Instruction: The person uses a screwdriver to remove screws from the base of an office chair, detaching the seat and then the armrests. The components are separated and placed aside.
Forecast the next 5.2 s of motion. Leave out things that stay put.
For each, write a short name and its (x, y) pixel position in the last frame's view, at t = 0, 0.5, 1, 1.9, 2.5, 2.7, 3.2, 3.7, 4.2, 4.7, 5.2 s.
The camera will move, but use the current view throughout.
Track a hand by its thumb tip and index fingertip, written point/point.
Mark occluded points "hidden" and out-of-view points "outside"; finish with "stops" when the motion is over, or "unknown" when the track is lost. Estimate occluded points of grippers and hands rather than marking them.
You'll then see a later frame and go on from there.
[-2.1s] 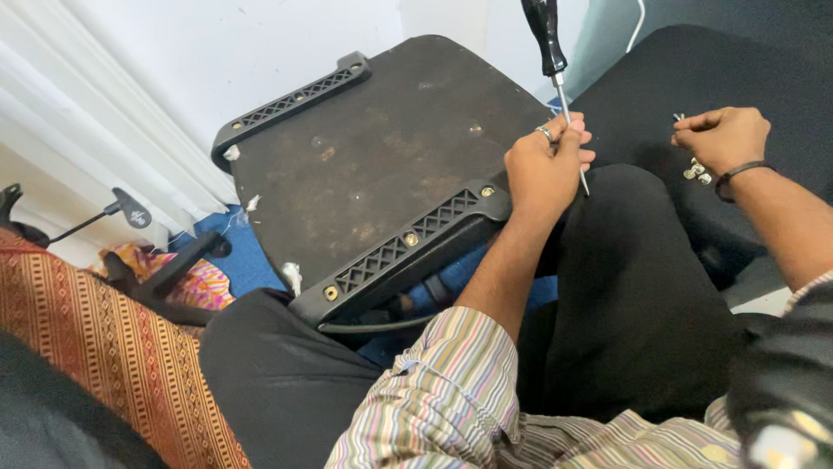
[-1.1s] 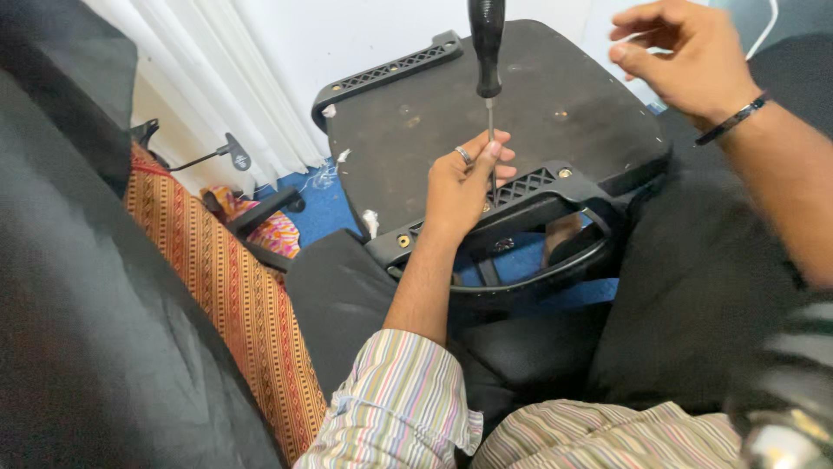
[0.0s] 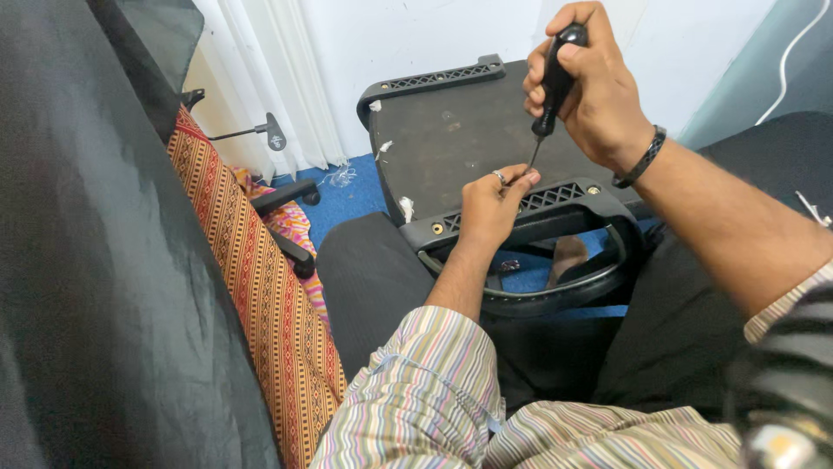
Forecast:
left hand: (533, 176)/(529, 169) (539, 177)/(532, 171) (542, 171)/(539, 166) (536, 182)/(533, 180) (531, 187)/(530, 175) (530, 185)/(528, 174) (530, 191)/(526, 182) (537, 174)/(531, 168) (557, 126)/(546, 121) (550, 160)/(539, 136) (526, 183)/(523, 175)
right hand: (567, 53)/(558, 39) (567, 26)/(555, 50) (585, 1)/(558, 25) (560, 33)/(549, 19) (561, 22)/(549, 21) (575, 22)/(561, 31) (584, 13)/(583, 61) (560, 15)/(560, 51) (565, 22)/(568, 55) outside/(560, 27) (575, 10)/(563, 18)

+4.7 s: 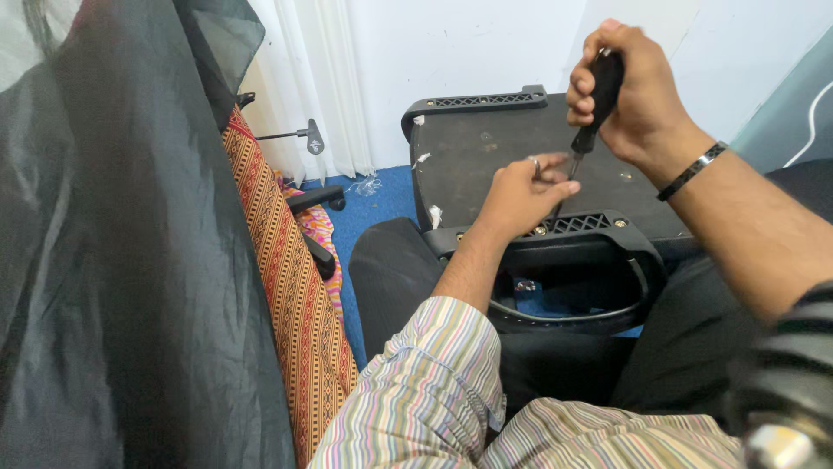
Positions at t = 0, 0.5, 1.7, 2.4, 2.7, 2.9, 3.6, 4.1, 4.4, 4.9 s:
black-handled screwdriver: (586, 135) (577, 137) (579, 151) (575, 140) (570, 138) (570, 138) (579, 146) (575, 145) stops
left hand: (573, 185)/(563, 162) (547, 206)/(544, 198) stops
right hand: (607, 31)/(594, 62) (609, 48)/(597, 54) (615, 60)/(598, 86) (609, 62)/(596, 46) (580, 70)/(584, 52) (590, 62)/(586, 49) (613, 60)/(603, 71) (644, 38)/(606, 61) (623, 46)/(588, 51) (576, 76)/(579, 54)

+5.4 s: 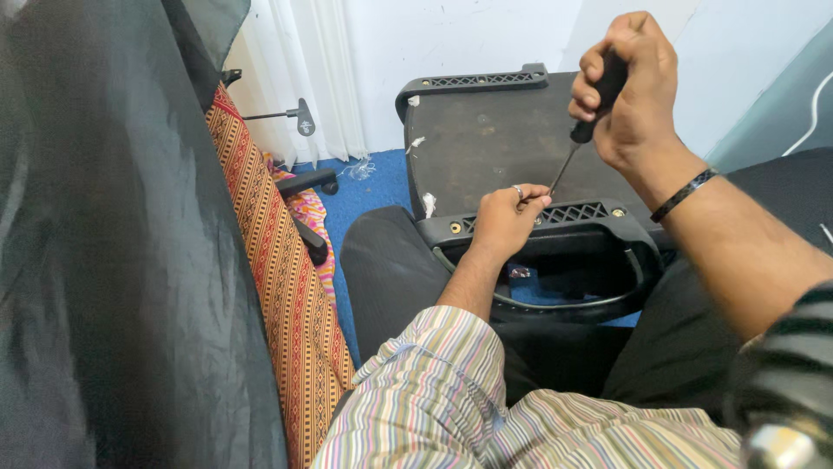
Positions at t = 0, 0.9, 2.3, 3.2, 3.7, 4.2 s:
left hand: (547, 200)/(545, 189) (578, 164)/(567, 158) (569, 171)/(564, 161) (582, 136)/(571, 119) (585, 138)/(569, 126) (574, 166)/(564, 146)
right hand: (618, 38)/(616, 54) (596, 45)/(586, 30) (603, 55)/(606, 20) (610, 77)/(622, 40) (612, 42)/(587, 53) (596, 54)/(604, 28)

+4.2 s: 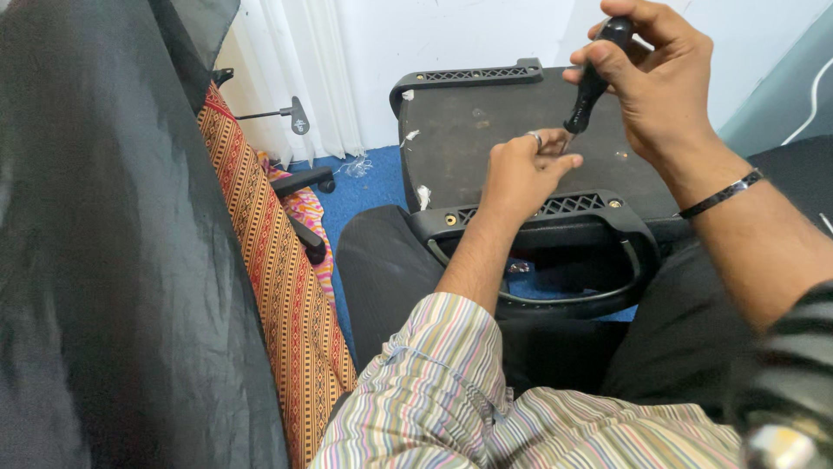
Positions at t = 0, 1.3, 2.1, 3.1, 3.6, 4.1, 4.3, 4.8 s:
left hand: (572, 161)/(562, 141) (561, 182)/(547, 179) (550, 186)/(547, 176) (532, 209)/(518, 231) (532, 210)/(523, 233) (530, 210)/(516, 230) stops
right hand: (593, 47)/(601, 20) (583, 52)/(592, 24) (597, 61)/(602, 40) (650, 30)/(611, 46) (638, 22)/(612, 25) (622, 33)/(617, 4) (603, 38)/(609, 14) (641, 30)/(629, 34)

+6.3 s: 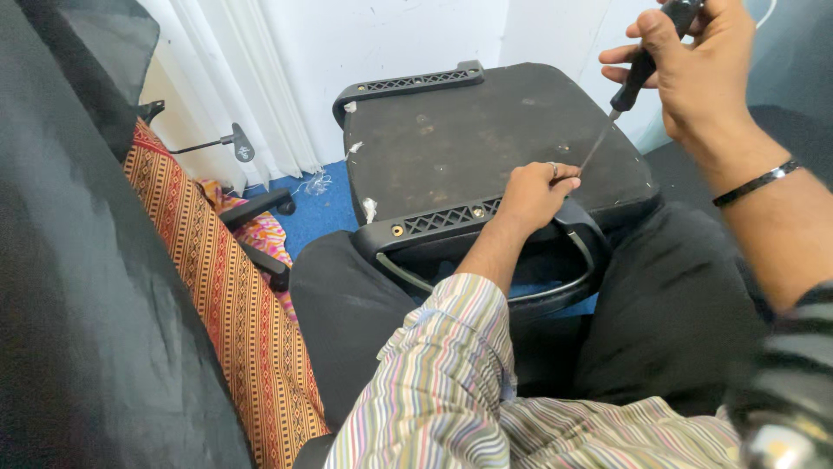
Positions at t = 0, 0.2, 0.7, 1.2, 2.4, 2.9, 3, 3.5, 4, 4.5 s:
black-handled screwdriver: (625, 98) (623, 104) (613, 103) (608, 109) (603, 103) (605, 104) (605, 105) (609, 107) (613, 104) (605, 100)
left hand: (574, 180)/(574, 166) (573, 183)/(575, 171) (566, 182)/(572, 177) (539, 229)/(524, 187) (519, 305)/(502, 287) (519, 306)/(503, 287) (519, 306)/(503, 289) (520, 308)/(504, 292) (522, 308)/(507, 291) (574, 185)/(568, 178)
right hand: (646, 17)/(652, 13) (638, 21)/(655, 3) (628, 21)/(628, 25) (641, 19)/(636, 56) (648, 26)/(639, 28) (642, 29)/(643, 26) (649, 29)/(651, 28) (660, 38)/(653, 31) (666, 28)/(660, 12) (661, 17)/(649, 1)

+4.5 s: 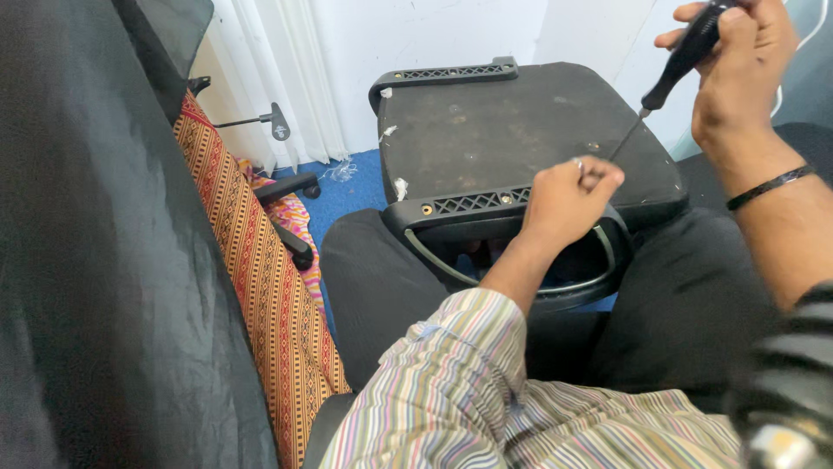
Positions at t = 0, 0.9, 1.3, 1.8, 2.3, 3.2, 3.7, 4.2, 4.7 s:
black-handled screwdriver: (655, 98) (660, 93) (651, 86) (659, 88) (660, 90) (658, 96) (664, 94) (672, 98) (675, 95)
left hand: (613, 182)/(607, 176) (670, 103)/(659, 79) (670, 98)/(658, 70) (668, 113)/(648, 85) (668, 112)/(653, 83) (680, 113)/(659, 92) (679, 117)/(656, 94) (687, 112)/(671, 92) (679, 114)/(674, 82)
right hand: (724, 15)/outside (693, 18)/outside (689, 23)/outside (689, 29)/outside (705, 35)/outside (703, 39)/(708, 1) (713, 29)/outside (735, 22)/outside (706, 24)/outside

